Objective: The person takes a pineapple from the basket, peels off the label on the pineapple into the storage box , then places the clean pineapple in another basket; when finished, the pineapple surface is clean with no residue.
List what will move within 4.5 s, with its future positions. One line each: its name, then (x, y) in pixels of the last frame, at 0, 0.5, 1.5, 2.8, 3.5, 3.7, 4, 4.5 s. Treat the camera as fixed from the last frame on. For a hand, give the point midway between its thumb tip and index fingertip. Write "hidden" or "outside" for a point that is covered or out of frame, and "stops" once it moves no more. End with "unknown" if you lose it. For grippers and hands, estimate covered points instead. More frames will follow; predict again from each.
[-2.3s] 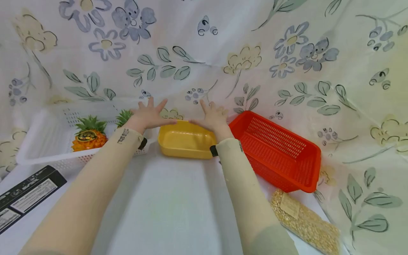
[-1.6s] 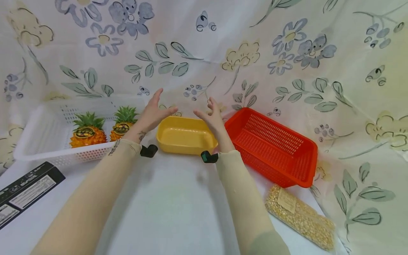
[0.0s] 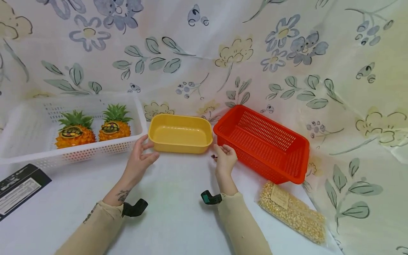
left hand: (152, 142) (151, 144) (112, 84) (117, 119) (121, 130) (120, 130) (116, 126) (108, 118)
right hand: (219, 145) (231, 146) (239, 146) stops

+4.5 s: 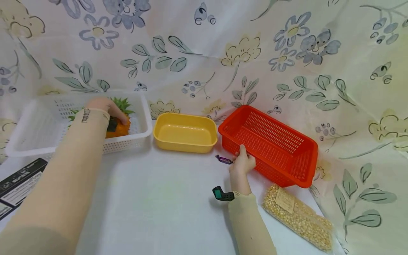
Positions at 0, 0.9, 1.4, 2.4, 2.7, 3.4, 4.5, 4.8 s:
small pineapple: (120, 123) (128, 103) (163, 128) (176, 183) (176, 182) (174, 178) (174, 169) (175, 165)
oval black and gold sticker label: hidden (121, 93) (149, 123) (162, 174) (163, 172) (162, 167) (163, 159) (165, 155)
left hand: (114, 115) (131, 100) (159, 128) (167, 181) (168, 179) (167, 171) (164, 166) (164, 162)
right hand: (244, 146) (245, 147) (239, 146) (233, 145) (218, 146) (190, 174) (193, 167) (194, 164)

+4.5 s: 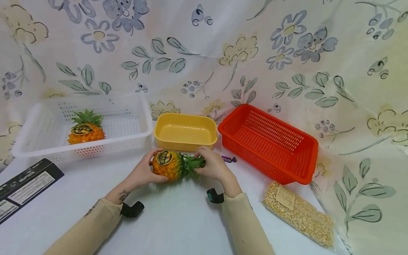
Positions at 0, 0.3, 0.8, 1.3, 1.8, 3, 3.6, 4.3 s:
oval black and gold sticker label: (164, 158) (166, 154) (166, 153) (166, 152) (165, 152) (166, 152) (193, 120) hidden
right hand: (193, 165) (194, 163) (196, 151) (170, 140) (164, 146) (167, 147) (197, 123) (206, 128)

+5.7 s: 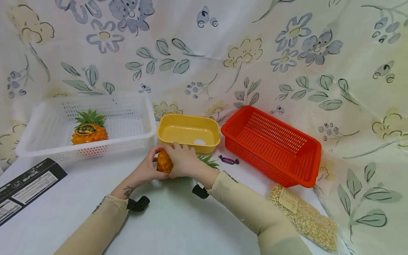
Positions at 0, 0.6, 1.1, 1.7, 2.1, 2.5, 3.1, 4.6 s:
small pineapple: (172, 162) (171, 165) (169, 171) (174, 186) (180, 192) (183, 190) (183, 185) (183, 186)
left hand: (166, 161) (146, 147) (114, 143) (97, 143) stops
right hand: (162, 162) (162, 166) (161, 172) (166, 192) (177, 199) (180, 192) (182, 181) (181, 186)

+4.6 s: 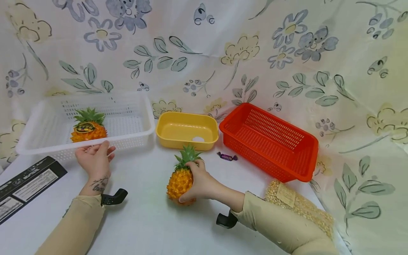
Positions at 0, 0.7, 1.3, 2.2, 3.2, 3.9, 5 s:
small pineapple: (182, 181) (183, 156) (258, 110) (286, 144) (279, 153) stops
right hand: (180, 182) (184, 159) (259, 108) (286, 140) (280, 140) (250, 112) (235, 140)

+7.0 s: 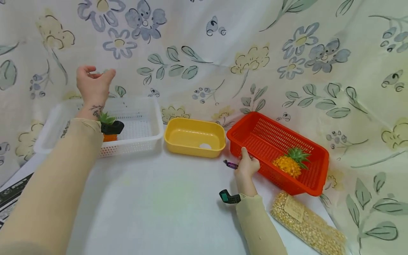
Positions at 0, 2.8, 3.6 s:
small pineapple: (107, 130) (107, 127) (137, 114)
left hand: (103, 68) (103, 117) (138, 108)

